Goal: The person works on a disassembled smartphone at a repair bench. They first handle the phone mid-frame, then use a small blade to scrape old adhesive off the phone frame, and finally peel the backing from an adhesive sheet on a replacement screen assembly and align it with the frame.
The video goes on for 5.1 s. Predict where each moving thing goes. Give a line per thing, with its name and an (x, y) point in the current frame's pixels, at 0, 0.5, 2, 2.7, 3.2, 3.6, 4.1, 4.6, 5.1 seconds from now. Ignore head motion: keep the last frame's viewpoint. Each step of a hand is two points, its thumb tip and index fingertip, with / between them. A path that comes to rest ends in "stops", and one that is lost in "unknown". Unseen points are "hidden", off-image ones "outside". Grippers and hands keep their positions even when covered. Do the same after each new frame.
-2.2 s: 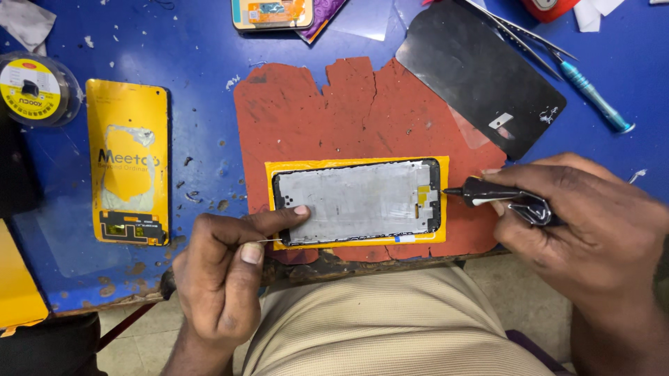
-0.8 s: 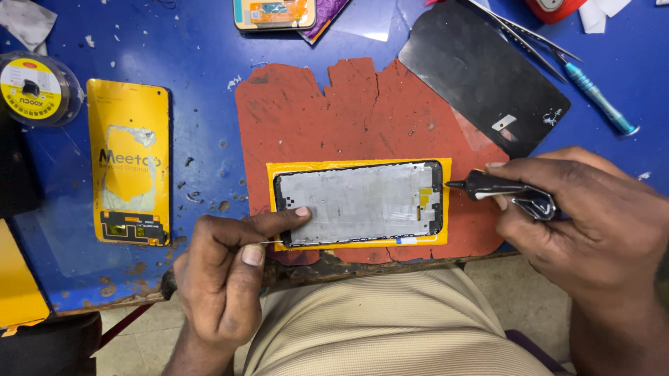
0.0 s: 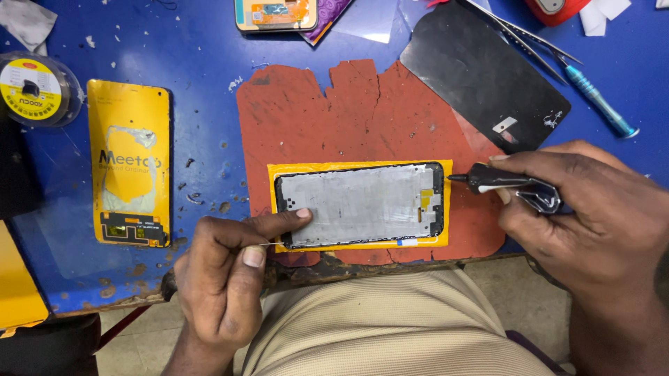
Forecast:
black glue tube with yellow label: (509, 185) (506, 181) (508, 183) (504, 218) (564, 234) (517, 231) (319, 205) (323, 193) (410, 192)
thin metal needle tool: (270, 244) (269, 244) (269, 245) (269, 244) (276, 255) (214, 263) (195, 253) stops
left hand: (249, 243)/(252, 246) (248, 244)/(252, 245) (247, 244)/(251, 245) (248, 243)/(253, 246) (256, 252)/(259, 253) (198, 263)/(195, 267) (186, 256)/(172, 265) (182, 255)/(168, 263) (187, 254)/(175, 261)
right hand: (503, 180)/(508, 155) (505, 175)/(509, 146) (502, 178)/(508, 150) (503, 215)/(504, 184) (533, 237)/(556, 212) (490, 230)/(515, 211) (338, 209)/(301, 180) (336, 201)/(307, 173) (417, 194)/(400, 164)

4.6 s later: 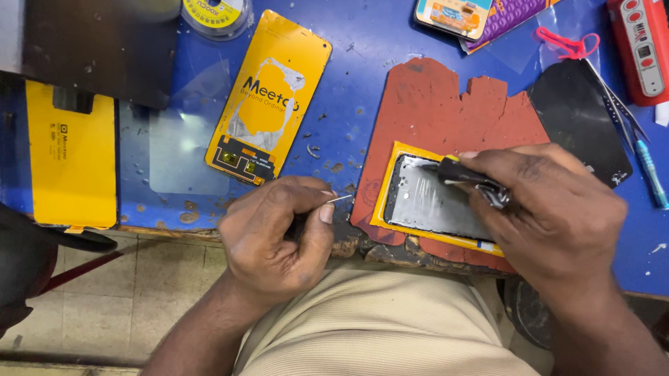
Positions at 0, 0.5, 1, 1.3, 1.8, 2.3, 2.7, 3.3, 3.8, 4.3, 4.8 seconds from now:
black glue tube with yellow label: (470, 179) (532, 200) (588, 232) (462, 241) (470, 243) (528, 258) (569, 263) (520, 237) (520, 240) stops
thin metal needle tool: (339, 198) (340, 199) (344, 201) (341, 202) (342, 200) (343, 202) (348, 206) (523, 301) (518, 291) (518, 291) (501, 278)
left hand: (321, 199)/(317, 200) (324, 199)/(320, 201) (326, 200)/(320, 208) (323, 201)/(323, 205) (323, 199)/(323, 203) (325, 202)/(325, 202) (330, 203)/(333, 202) (494, 294)/(497, 297) (490, 290)/(492, 292) (491, 289)/(490, 292) (479, 279)/(480, 282)
right hand: (471, 190)/(474, 157) (530, 205)/(540, 174) (557, 229)/(574, 209) (465, 253)/(474, 220) (476, 249)/(476, 222) (532, 265)/(540, 241) (575, 275)/(590, 249) (537, 258)/(520, 224) (537, 262)/(518, 227) (536, 260)/(516, 223) (527, 266)/(518, 231)

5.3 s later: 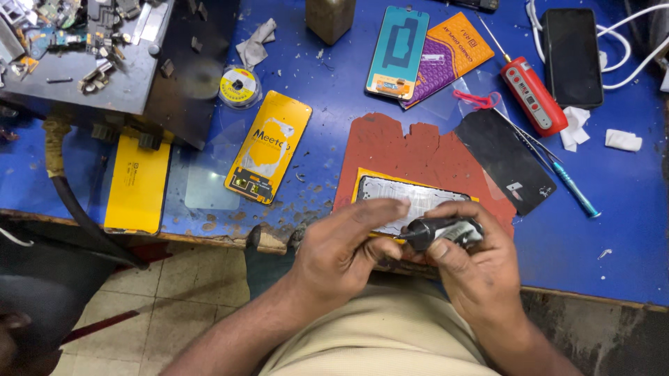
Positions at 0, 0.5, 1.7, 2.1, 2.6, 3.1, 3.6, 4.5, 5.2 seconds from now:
black glue tube with yellow label: (441, 232) (298, 203) (261, 161) stops
thin metal needle tool: (411, 207) (415, 192) hidden hidden (456, 191) hidden hidden hidden hidden
replacement phone screen with notch: (397, 52) (397, 52) (463, 46) (421, 168) (393, 183) (398, 186) (396, 189) (379, 190) (393, 211)
translucent blue backing film: (399, 44) (399, 44) (462, 40) (416, 156) (389, 171) (396, 176) (393, 179) (373, 178) (390, 199)
left hand: (400, 248)/(401, 209) (328, 200)/(326, 169) (243, 187)/(246, 177) (375, 226)/(388, 157) (359, 211)/(392, 146) (381, 214)/(385, 137) (384, 216)/(377, 139) (358, 223)/(371, 149) (360, 227)/(390, 172)
right hand: (439, 244)/(435, 219) (402, 205)/(392, 185) (491, 28)/(506, 15) (447, 176)/(478, 143) (476, 191)/(476, 184) (411, 264)/(432, 253) (408, 267)/(435, 257) (469, 222)/(484, 210) (427, 262)/(431, 244)

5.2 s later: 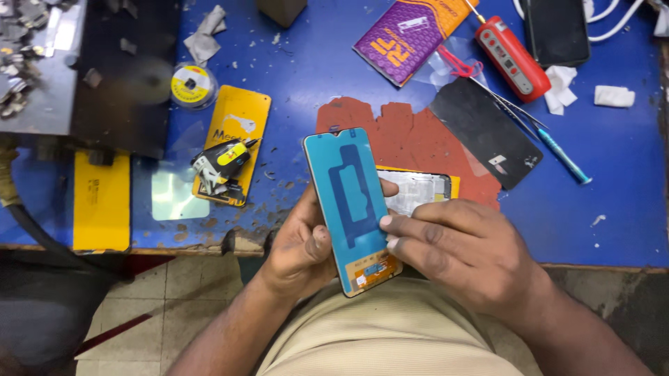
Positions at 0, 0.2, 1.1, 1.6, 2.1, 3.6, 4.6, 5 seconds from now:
replacement phone screen with notch: (352, 209) (349, 211) (361, 221) (375, 231) (364, 225) (248, 202) (263, 185) (280, 184)
translucent blue backing film: (348, 196) (345, 198) (358, 205) (379, 216) (357, 214) (608, 121) hidden hidden
left hand: (319, 229)/(355, 162) (318, 237)/(353, 163) (333, 244)/(371, 180) (343, 246)/(385, 187) (344, 255)/(378, 183) (234, 252)/(264, 160) (251, 236)/(274, 142) (266, 237)/(299, 155)
right hand: (399, 255)/(400, 237) (400, 254)/(404, 241) (407, 270)/(406, 254) (397, 293)/(408, 290) (376, 305)/(398, 303) (631, 131)/(657, 98) (504, 175)/(511, 161) (528, 169)/(527, 164)

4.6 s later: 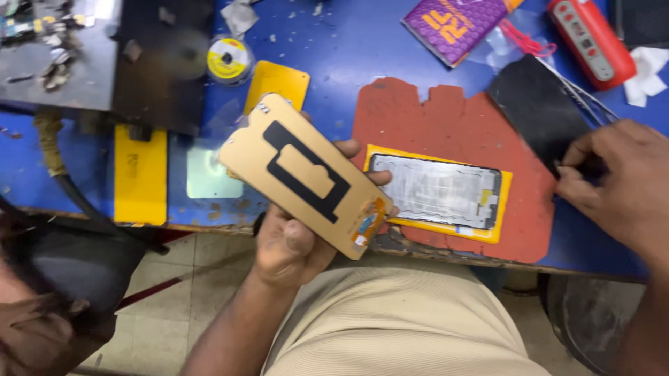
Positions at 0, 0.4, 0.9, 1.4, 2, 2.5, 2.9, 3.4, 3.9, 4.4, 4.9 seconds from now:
thin metal needle tool: hidden hidden hidden hidden hidden hidden (468, 228) (413, 229) stops
replacement phone screen with notch: (305, 175) (323, 175) (335, 159) (347, 178) (339, 175) (339, 174) (357, 185) (360, 197) stops
left hand: (294, 231)/(317, 128) (308, 233)/(343, 144) (360, 211)/(364, 149) (381, 226)/(377, 167) (379, 228)/(368, 168) (379, 226)/(365, 166) (393, 231)/(383, 176) (395, 244)/(397, 194) (393, 245)/(387, 187) stops
right hand: (561, 173)/(573, 159) (592, 168)/(592, 162) (572, 193)/(576, 191) (541, 215)/(554, 212) (561, 182)/(567, 174) (554, 183)/(557, 169) (495, 235)/(498, 229) (430, 241)/(428, 230) (430, 240)/(428, 226) stops

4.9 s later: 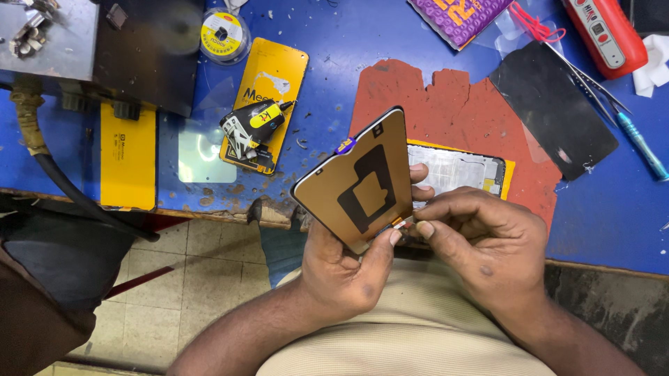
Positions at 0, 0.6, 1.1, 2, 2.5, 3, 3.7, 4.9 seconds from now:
replacement phone screen with notch: (360, 186) (359, 186) (359, 186) (350, 181) (350, 190) stops
right hand: (428, 226)/(426, 213) (427, 226)/(424, 213) (426, 227)/(424, 212) (419, 240)/(422, 228) (429, 227)/(430, 215) (428, 223)/(426, 212) stops

